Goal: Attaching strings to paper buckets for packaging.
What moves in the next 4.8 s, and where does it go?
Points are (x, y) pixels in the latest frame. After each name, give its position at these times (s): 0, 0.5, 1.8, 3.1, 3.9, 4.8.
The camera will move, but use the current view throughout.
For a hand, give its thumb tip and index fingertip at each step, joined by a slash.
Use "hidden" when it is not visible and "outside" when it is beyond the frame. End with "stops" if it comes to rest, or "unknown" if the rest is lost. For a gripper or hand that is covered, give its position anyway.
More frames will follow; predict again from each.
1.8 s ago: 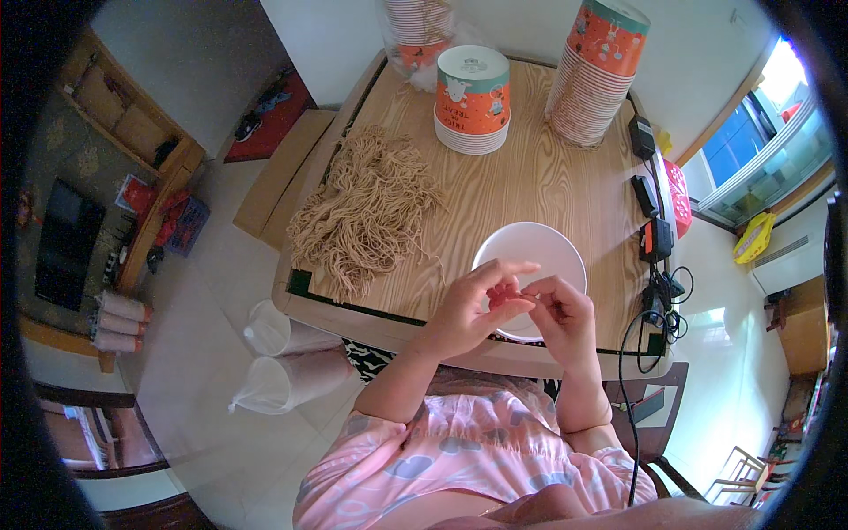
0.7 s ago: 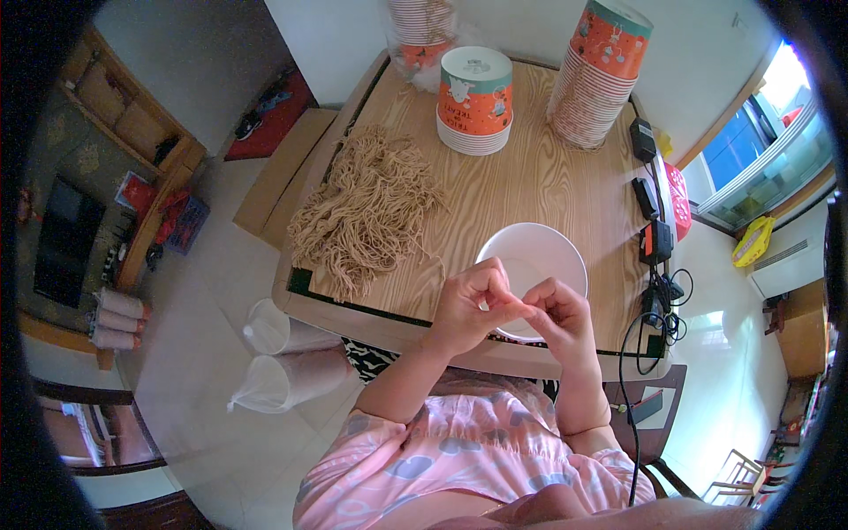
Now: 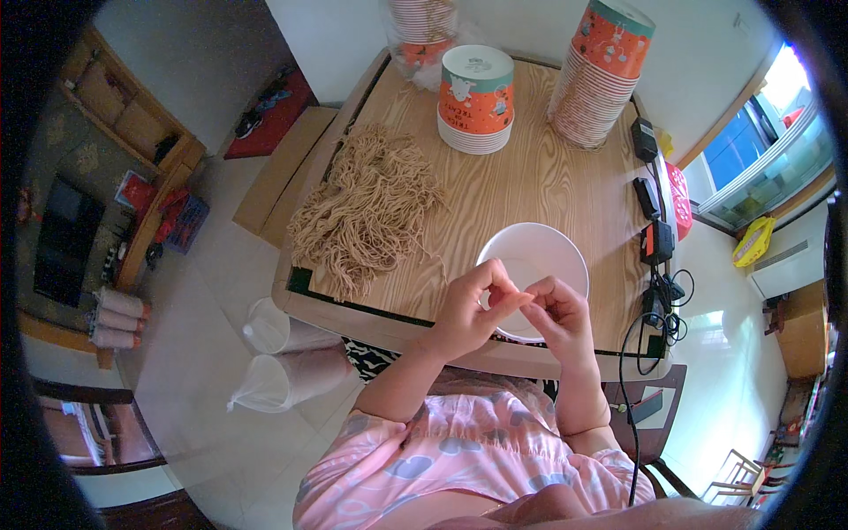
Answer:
orange paper bucket with white inside: (533, 273) (533, 273) (533, 273) (533, 273) (533, 273) (539, 344)
piece of tan twine: (526, 299) (528, 302) (522, 294) (522, 296) (522, 295) (507, 318)
left hand: (528, 299)/(507, 303) (528, 305)/(530, 286) (520, 291)/(504, 295) (520, 293)/(522, 283) (518, 289)/(508, 288) (499, 305)/(502, 296)

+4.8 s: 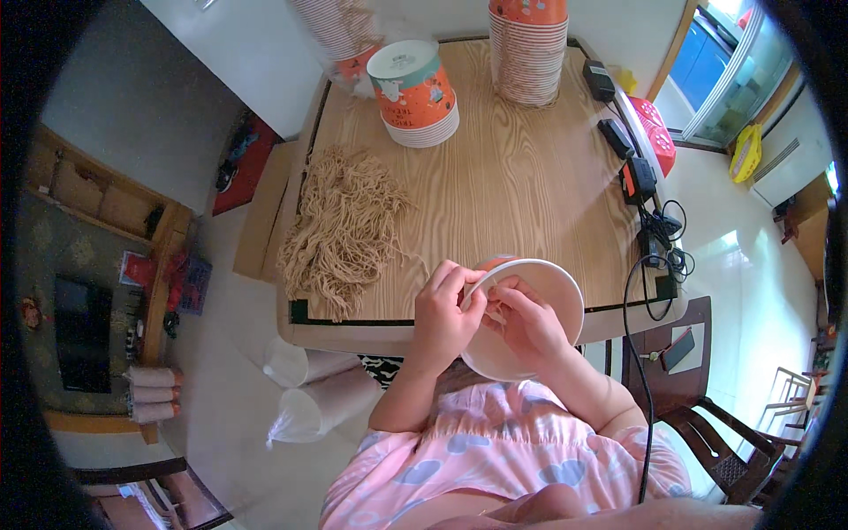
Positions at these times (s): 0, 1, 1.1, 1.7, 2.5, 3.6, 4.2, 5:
orange paper bucket with white inside: (522, 318) (519, 320) (519, 319) (520, 324) (516, 299) (519, 304) (521, 303) (525, 284)
piece of tan twine: (488, 299) (484, 301) (484, 301) (486, 291) (466, 259) (482, 241) (486, 245) (490, 231)
left hand: (476, 289)/(476, 279) (473, 292)/(477, 279) (472, 292)/(477, 277) (473, 286)/(485, 268) (453, 251)/(456, 254) (471, 234)/(474, 238) (478, 239)/(479, 244) (490, 231)/(490, 234)
right hand: (501, 289)/(498, 288) (497, 283)/(489, 276) (497, 282)/(489, 274) (496, 286)/(488, 281) (447, 333)/(437, 313) (527, 256)/(530, 238) (510, 300)/(497, 286) (514, 229)/(511, 206)

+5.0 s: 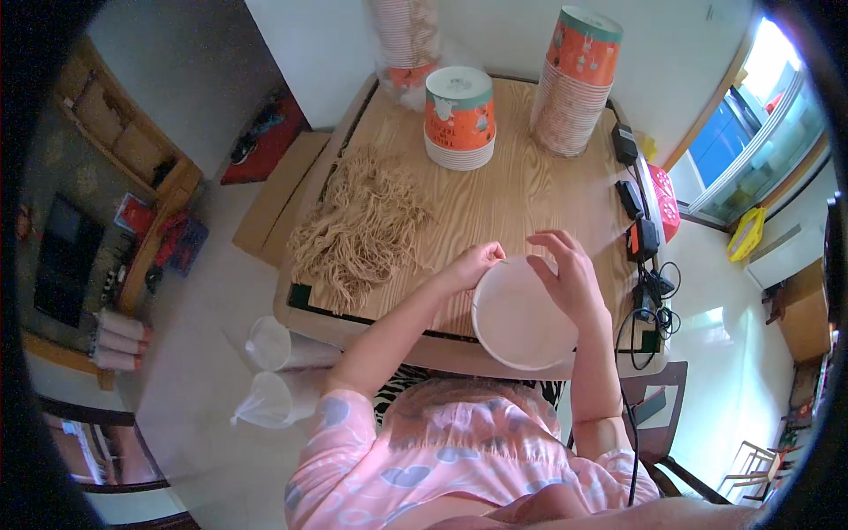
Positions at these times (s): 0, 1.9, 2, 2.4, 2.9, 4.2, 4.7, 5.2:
orange paper bucket with white inside: (527, 314) (507, 359) (507, 359) (511, 359) (515, 360) (519, 351) (512, 349) (512, 347)
piece of tan twine: (505, 260) (508, 310) (508, 310) (512, 310) (515, 308) (516, 292) (511, 288) (510, 286)
left hand: (505, 260)/(505, 263) (508, 298)/(510, 294) (509, 298)/(509, 294) (510, 300)/(510, 293) (510, 301)/(512, 296) (509, 293)/(507, 287) (504, 275)/(504, 284) (502, 275)/(504, 284)
right hand: (535, 260)/(536, 239) (515, 278)/(513, 285) (515, 278)/(514, 285) (518, 285)/(519, 291) (520, 274)/(524, 278) (523, 280)/(525, 278) (520, 286)/(527, 282) (513, 286)/(521, 278)

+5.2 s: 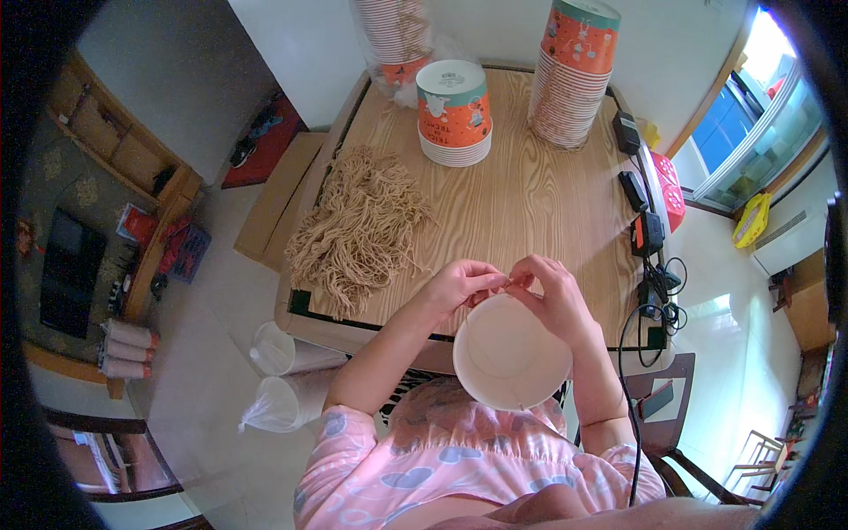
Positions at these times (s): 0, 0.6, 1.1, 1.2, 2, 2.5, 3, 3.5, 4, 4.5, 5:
orange paper bucket with white inside: (513, 351) (514, 353) (514, 354) (514, 356) (512, 360) (509, 366) (508, 377) (507, 385) stops
piece of tan twine: (509, 288) (503, 304) (494, 319) (491, 322) (489, 339) (491, 343) (492, 348) (491, 356) stops
left hand: (500, 276)/(503, 286) (501, 285)/(506, 286) (495, 277)/(498, 280) (495, 278)/(498, 282) (499, 303)/(499, 289) (501, 300)/(503, 293) (495, 304)/(497, 300) (498, 321)/(500, 309) (496, 327)/(497, 312) (495, 316)/(495, 315) (495, 315)/(497, 303)
right hand: (512, 289)/(520, 280) (511, 294)/(515, 289) (511, 296)/(516, 282) (508, 296)/(514, 285) (510, 301)/(513, 297) (507, 303)/(507, 303) (507, 317)/(511, 310) (511, 325)/(511, 324) (507, 320)/(507, 325) (505, 323)/(509, 323) (511, 318)/(509, 320)

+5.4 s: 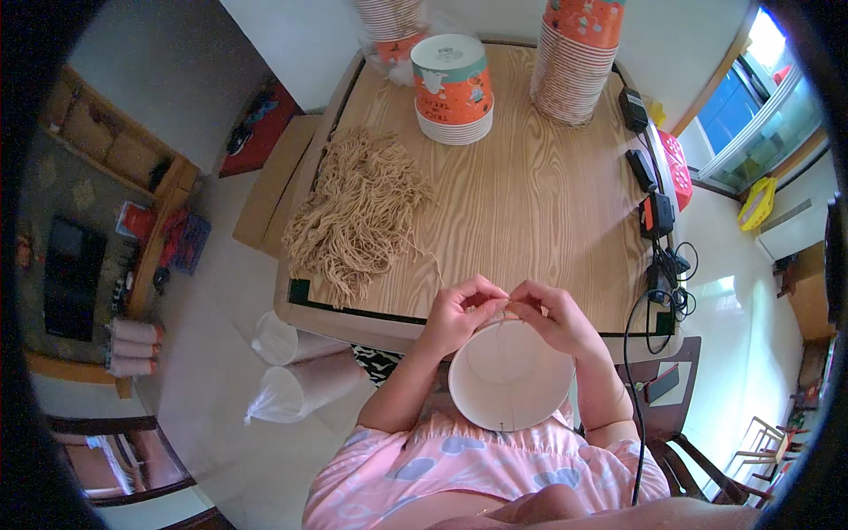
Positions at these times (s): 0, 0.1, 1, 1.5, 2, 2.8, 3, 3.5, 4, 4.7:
piece of tan twine: (501, 344) (499, 345) (505, 344) (502, 342) (504, 342) (504, 342) (505, 343) (509, 340) (509, 341) (512, 328)
left hand: (501, 304)/(501, 297) (501, 303)/(501, 298) (495, 298)/(492, 299) (501, 302)/(498, 298) (498, 302)/(499, 284) (502, 305)/(503, 297) (501, 307)/(499, 299) (498, 304)/(500, 293) (498, 298)/(498, 292) (508, 287)/(507, 284)
right hand: (515, 309)/(516, 309) (514, 310)/(519, 308) (519, 308)/(517, 305) (515, 306)/(515, 303) (516, 307)/(518, 305) (517, 307)/(520, 302) (518, 306)/(520, 302) (521, 305)/(525, 302) (522, 304)/(525, 301) (522, 281)/(522, 287)

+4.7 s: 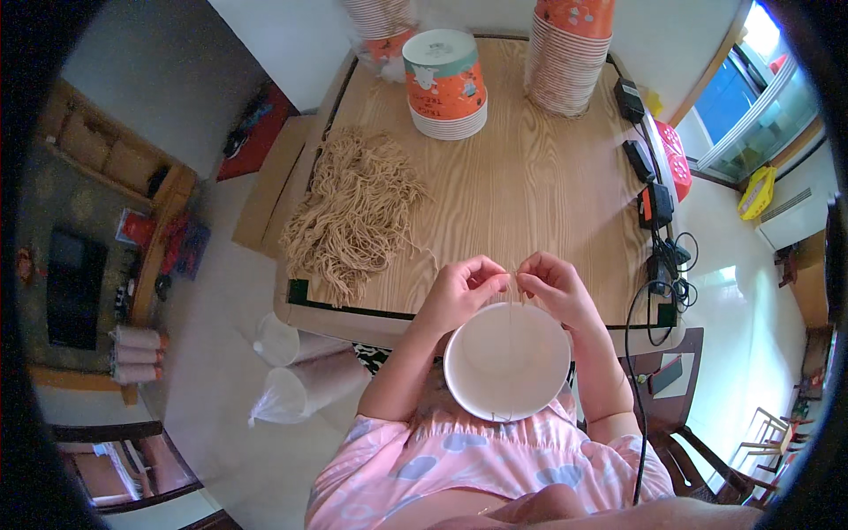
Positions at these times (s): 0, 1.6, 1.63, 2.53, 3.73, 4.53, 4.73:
piece of tan twine: (510, 323) (519, 308) (519, 311) (487, 330) (495, 324) (518, 286) (517, 348)
left hand: (504, 282)/(504, 279) (518, 285)/(516, 287) (521, 286)/(518, 289) (500, 277)/(503, 273) (513, 272)/(513, 267) (520, 288)/(524, 266) (504, 328)/(505, 320)
right hand: (519, 275)/(519, 281) (520, 288)/(522, 290) (518, 291)/(521, 291) (524, 296)/(529, 294) (527, 270)/(524, 275) (520, 287)/(522, 283) (521, 325)/(523, 319)

